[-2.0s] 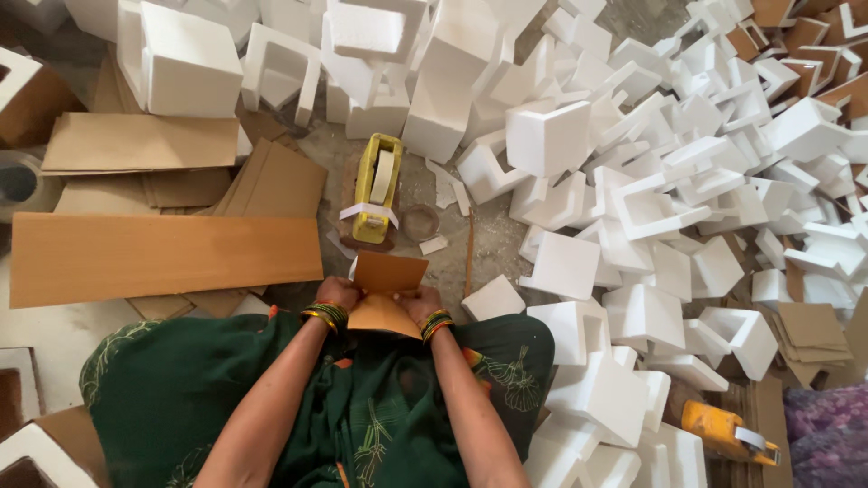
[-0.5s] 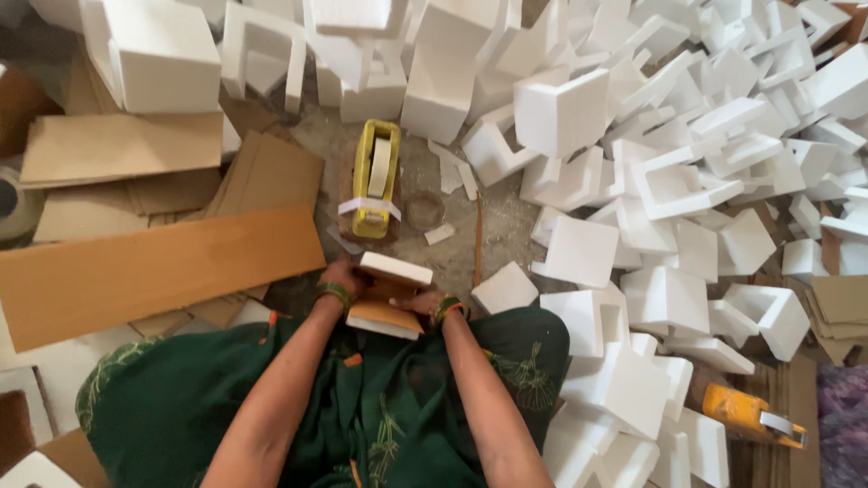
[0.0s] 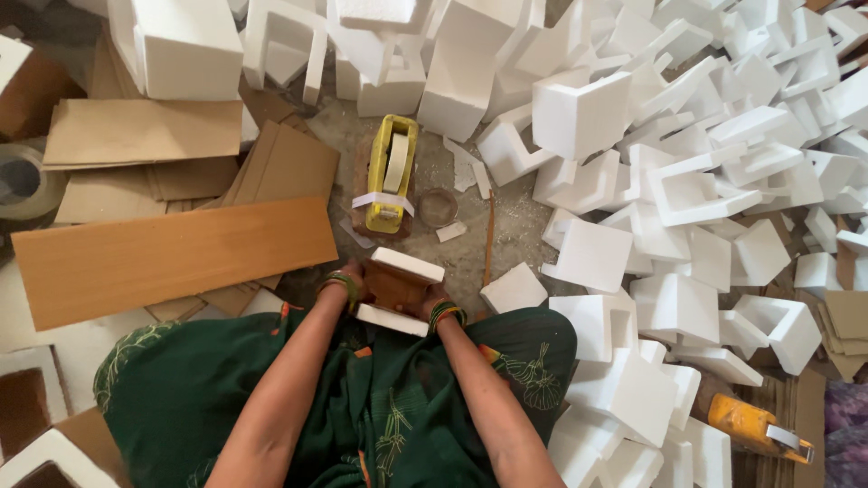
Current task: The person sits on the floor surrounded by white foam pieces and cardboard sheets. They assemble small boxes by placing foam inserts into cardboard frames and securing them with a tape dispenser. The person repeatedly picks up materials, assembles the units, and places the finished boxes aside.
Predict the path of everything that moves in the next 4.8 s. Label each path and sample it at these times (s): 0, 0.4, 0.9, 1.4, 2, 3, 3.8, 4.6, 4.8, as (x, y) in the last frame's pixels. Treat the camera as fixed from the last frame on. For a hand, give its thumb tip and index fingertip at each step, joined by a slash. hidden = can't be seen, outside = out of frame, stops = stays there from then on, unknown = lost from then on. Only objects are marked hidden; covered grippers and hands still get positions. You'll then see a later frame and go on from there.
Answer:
white U-shaped foam piece: (399, 290) (396, 292) (392, 291) (390, 287) (397, 283) (461, 281) (413, 281) (417, 274) (404, 289)
short orange-brown cardboard liner: (397, 290) (393, 292) (390, 291) (394, 284) (401, 288) (486, 269) (433, 272) (417, 272) (396, 291)
long orange-brown cardboard strip: (176, 260) (176, 260) (176, 260) (176, 260) (176, 260) (163, 131) (356, 280) (458, 267) (428, 265)
left hand: (372, 297)/(356, 270) (369, 291)/(354, 265) (369, 296)/(357, 251) (390, 288)/(356, 225) (396, 263)/(367, 227) (139, 186)/(130, 190) (345, 309)/(334, 301) (373, 321)/(366, 295) (368, 315)/(389, 283)
right hand: (398, 310)/(420, 289) (411, 286)/(436, 265) (402, 279)/(408, 273) (388, 288)/(429, 252) (371, 324)/(380, 298) (454, 299)/(470, 290) (386, 278)/(415, 254) (379, 289)/(398, 271) (363, 321)/(364, 307)

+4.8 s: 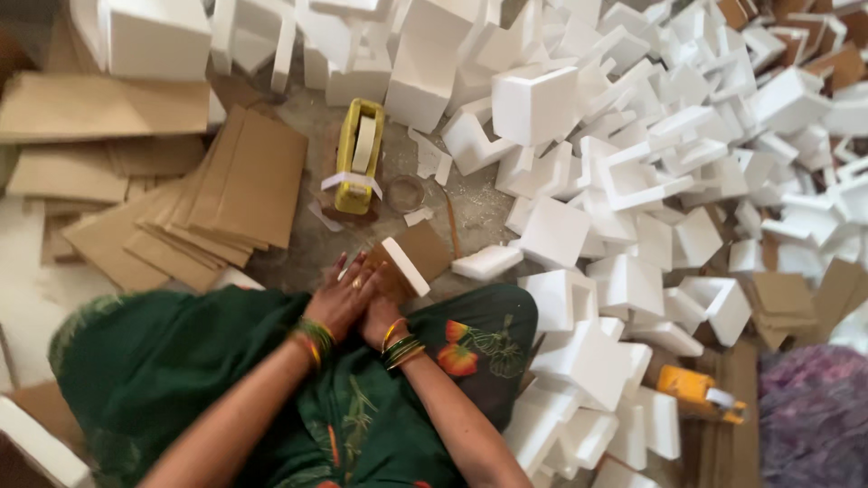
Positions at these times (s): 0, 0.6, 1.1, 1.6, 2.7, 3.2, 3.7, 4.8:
white U-shaped foam piece: (395, 275) (405, 284) (375, 270) (361, 268) stops
short orange-brown cardboard liner: (388, 278) (402, 287) (369, 267) (361, 270) (368, 269) stops
long orange-brown cardboard strip: (418, 255) (427, 258) (372, 277) (353, 314) stops
left hand: (361, 298)/(381, 265) (382, 300)/(383, 288) (359, 310)/(364, 278) (345, 219)/(350, 211) (360, 246)/(371, 227) (361, 246)/(368, 230) (364, 254)/(365, 236) (364, 255)/(362, 228)
right hand: (356, 309)/(356, 296) (448, 245)/(460, 241) (374, 263)/(381, 237) (366, 253)/(368, 228) (378, 250)/(382, 226) (392, 204)/(390, 192) (380, 261)/(380, 257) (368, 224)/(372, 229)

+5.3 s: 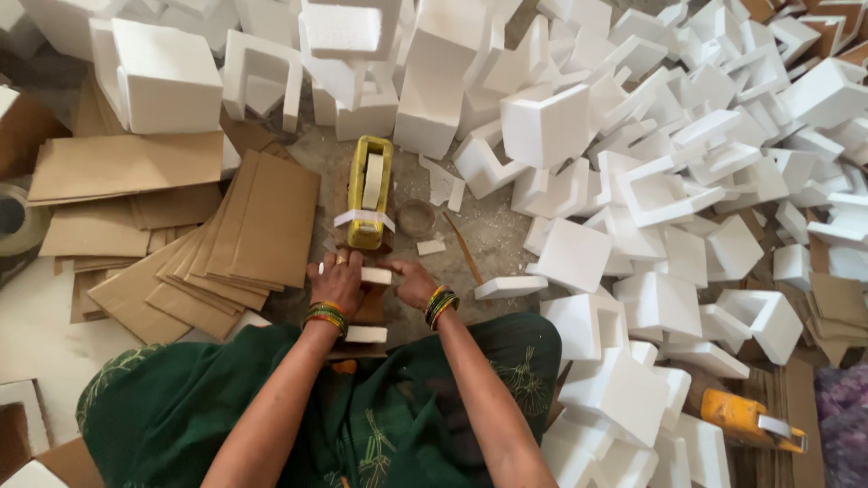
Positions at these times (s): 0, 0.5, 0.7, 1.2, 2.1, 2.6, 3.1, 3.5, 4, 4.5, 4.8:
white U-shaped foam piece: (359, 302) (372, 304) (369, 301) (374, 306) (374, 302) (371, 304) (376, 310) (390, 312) (360, 292) (406, 269) (374, 326)
short orange-brown cardboard liner: (369, 305) (372, 306) (370, 303) (375, 306) (361, 304) (371, 305) (379, 314) (387, 314) (369, 310) (412, 262) (368, 328)
long orange-brown cardboard strip: (357, 350) (362, 353) (359, 350) (366, 353) (356, 352) (360, 349) (366, 354) (379, 360) (353, 281) (380, 309) (370, 333)
left hand: (361, 288)/(357, 264) (360, 271)/(353, 249) (354, 284)/(355, 253) (351, 282)/(357, 263) (356, 285)/(362, 259) (360, 285)/(356, 259) (370, 295)/(367, 269) (375, 294)/(371, 282) (321, 265)/(317, 245) (315, 323)/(316, 279) (354, 304)/(360, 270)
right hand: (401, 289)/(383, 267) (399, 291)/(396, 268) (402, 290)/(396, 267) (372, 221)/(376, 222) (369, 300)/(368, 291) (361, 256)/(369, 253) (367, 257)/(377, 252) (436, 307)/(431, 304) (450, 286)/(417, 289) (438, 276)/(453, 256) (390, 311)/(383, 271)

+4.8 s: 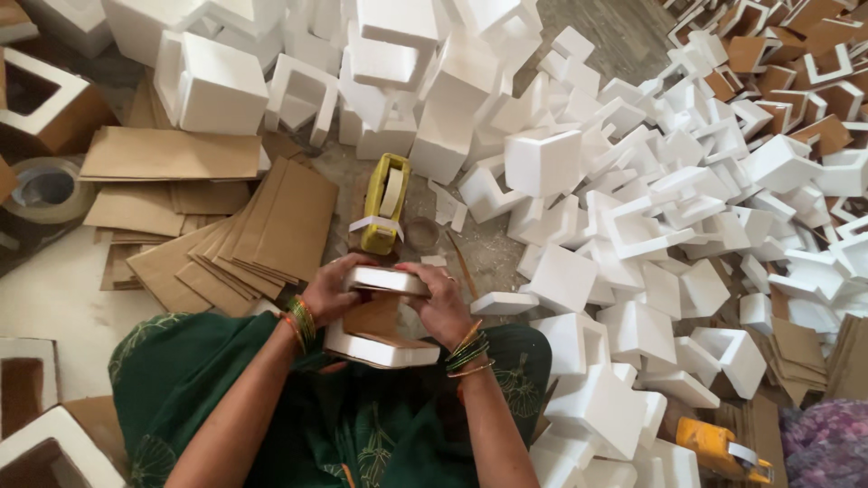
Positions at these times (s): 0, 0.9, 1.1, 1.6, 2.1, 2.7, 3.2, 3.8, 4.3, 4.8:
white U-shaped foam piece: (384, 316) (369, 317) (365, 310) (363, 309) (362, 308) (361, 313) (363, 316) (376, 319) (368, 311) (372, 312)
long orange-brown cardboard strip: (380, 321) (368, 320) (365, 314) (363, 312) (362, 313) (363, 317) (365, 320) (375, 322) (367, 315) (371, 316)
left hand: (366, 297)/(374, 266) (364, 264)/(366, 268) (360, 279)/(368, 277) (369, 289)/(370, 273) (369, 289)/(369, 275) (382, 300)/(368, 275) (373, 301)/(367, 270) (361, 300)/(370, 267) (344, 288)/(350, 268) (348, 289)/(358, 267)
right hand: (400, 302)/(398, 264) (373, 297)/(383, 274) (371, 296)/(378, 278) (401, 243)/(395, 240) (385, 315)/(383, 310) (407, 280)/(399, 284) (377, 281)/(376, 289) (394, 308)/(397, 297) (388, 234)/(389, 240) (353, 320)/(354, 319)

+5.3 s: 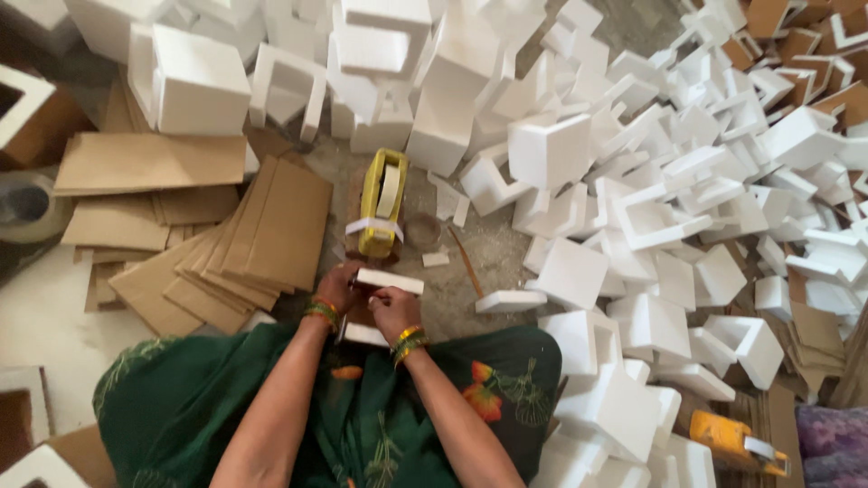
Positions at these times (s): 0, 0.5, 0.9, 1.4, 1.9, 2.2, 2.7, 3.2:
white U-shaped foam piece: (380, 305) (377, 316) (379, 310) (383, 307) (365, 294) (369, 283) (372, 290) (377, 295)
short orange-brown cardboard liner: (365, 305) (377, 319) (378, 311) (376, 302) (365, 300) (369, 289) (369, 295) (378, 300)
long orange-brown cardboard strip: (376, 309) (375, 320) (378, 313) (408, 337) (365, 302) (369, 292) (370, 298) (377, 303)
left hand: (365, 285)/(366, 266) (366, 293)/(355, 260) (365, 295)/(366, 268) (358, 312)/(355, 297) (346, 315)/(330, 293) (346, 310)/(323, 286) (349, 310)/(341, 297) (355, 320)/(336, 296)
right hand: (374, 295)/(378, 290) (365, 273)/(379, 261) (395, 289)/(404, 273) (401, 268)/(388, 235) (386, 225)/(389, 230) (351, 361)/(351, 355) (361, 357)/(360, 352) (418, 273)/(410, 271)

